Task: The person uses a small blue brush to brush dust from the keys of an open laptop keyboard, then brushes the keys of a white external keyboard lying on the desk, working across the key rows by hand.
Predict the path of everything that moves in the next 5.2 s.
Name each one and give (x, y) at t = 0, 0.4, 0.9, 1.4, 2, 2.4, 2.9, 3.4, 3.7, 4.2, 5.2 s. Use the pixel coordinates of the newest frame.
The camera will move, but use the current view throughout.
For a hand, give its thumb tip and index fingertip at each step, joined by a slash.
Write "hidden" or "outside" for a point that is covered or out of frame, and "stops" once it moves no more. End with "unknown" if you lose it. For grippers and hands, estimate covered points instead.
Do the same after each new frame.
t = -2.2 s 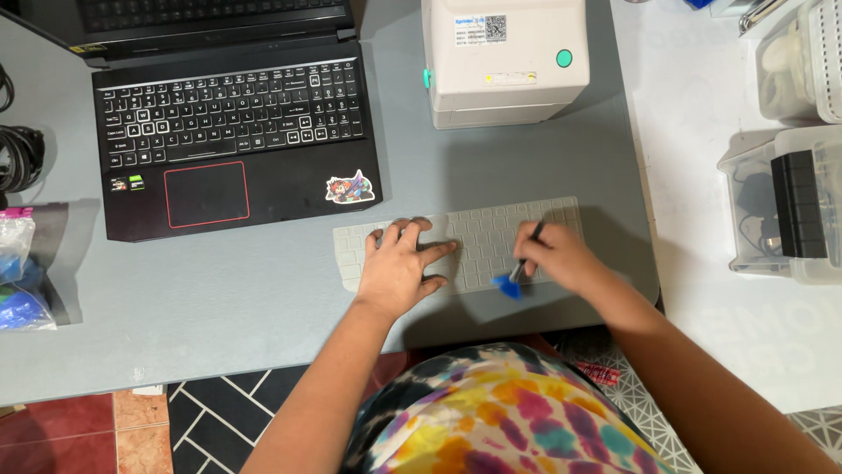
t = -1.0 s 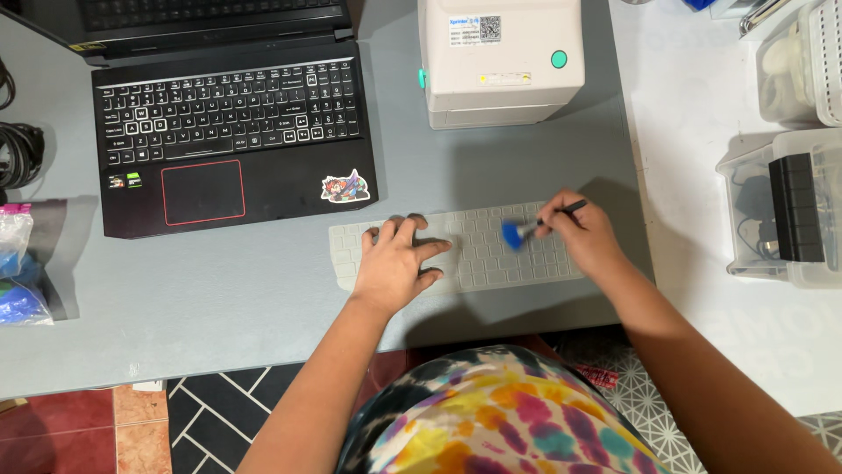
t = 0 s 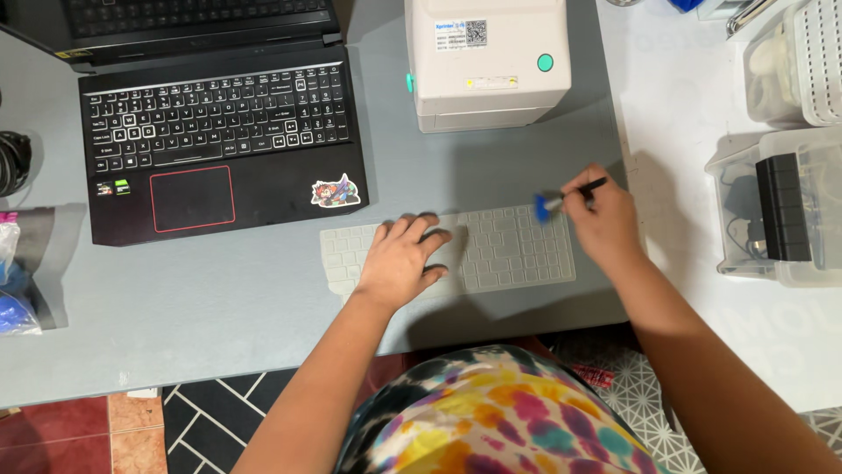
small blue brush with black handle: (566, 196) (536, 230) (532, 209) (520, 248) (544, 225) (549, 204) (549, 202) (550, 214) (542, 203) (535, 191) (523, 245)
translucent white keyboard cover: (446, 253) (446, 253) (446, 253) (446, 253) (446, 253) (446, 253) (446, 253) (444, 255) (437, 259) (426, 258) (425, 259)
left hand: (442, 275)/(447, 237) (463, 288)/(476, 233) (468, 287)/(483, 238) (476, 282)/(484, 236) (487, 280)/(479, 235) (487, 281)/(484, 226) (483, 281)/(480, 228) (499, 276)/(500, 226) (500, 285)/(509, 236) (481, 286)/(491, 237) (470, 271)/(479, 232)
right hand: (563, 193)/(564, 190) (543, 213)/(538, 217) (542, 214)/(537, 217) (530, 240)/(527, 243) (551, 222)/(547, 227) (559, 210)/(554, 213) (561, 205)/(556, 206) (556, 209)/(550, 214) (553, 205)/(548, 208) (550, 194)/(536, 190) (518, 235)/(522, 236)

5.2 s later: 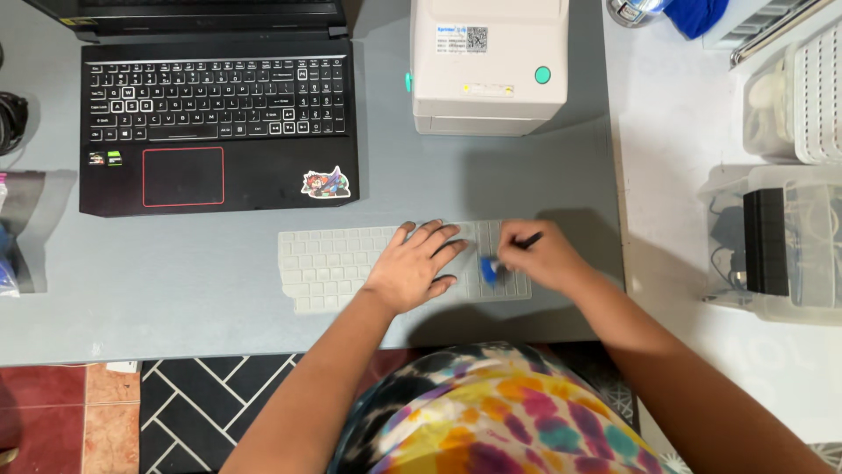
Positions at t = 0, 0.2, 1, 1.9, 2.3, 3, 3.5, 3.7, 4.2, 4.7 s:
small blue brush with black handle: (507, 258) (514, 227) (514, 210) (509, 239) (519, 226) (519, 250) (526, 218) (520, 258) (531, 234) (540, 228)
left hand: (452, 280)/(464, 242) (455, 282)/(462, 242) (462, 289)/(463, 237) (464, 291)/(465, 236) (463, 291)/(469, 237) (477, 292)/(478, 229) (479, 291)/(478, 229) (478, 290)/(478, 227) (475, 289)/(488, 234) (483, 293)/(490, 234)
right hand: (502, 248)/(506, 249) (511, 236)/(512, 235) (514, 226)/(507, 215) (505, 240)/(508, 240) (513, 232)/(515, 233) (519, 239)/(522, 243) (530, 221)/(529, 224) (521, 239)/(522, 244) (539, 229)/(539, 231) (547, 237)/(547, 238)

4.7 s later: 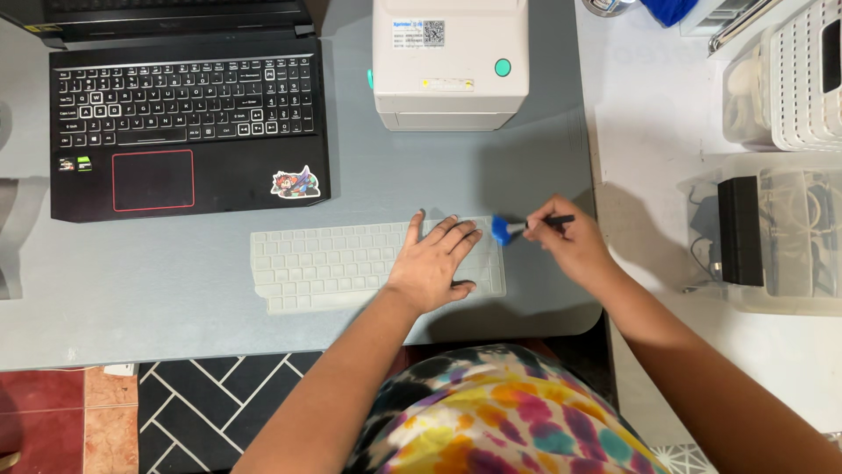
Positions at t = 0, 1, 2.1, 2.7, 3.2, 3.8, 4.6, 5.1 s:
small blue brush with black handle: (528, 225) (515, 227) (494, 236) (479, 274) (498, 228) (502, 218) (456, 226) (486, 229)
left hand: (470, 290)/(476, 232) (474, 290)/(467, 220) (465, 295)/(450, 217) (465, 298)/(449, 217) (467, 299)/(446, 217) (452, 292)/(449, 242) stops
right hand: (535, 234)/(534, 235) (522, 227)/(521, 236) (496, 233)/(500, 241) (479, 259)/(487, 270) (501, 234)/(499, 224) (495, 216)/(498, 213) (467, 221)/(466, 219) (483, 226)/(489, 226)

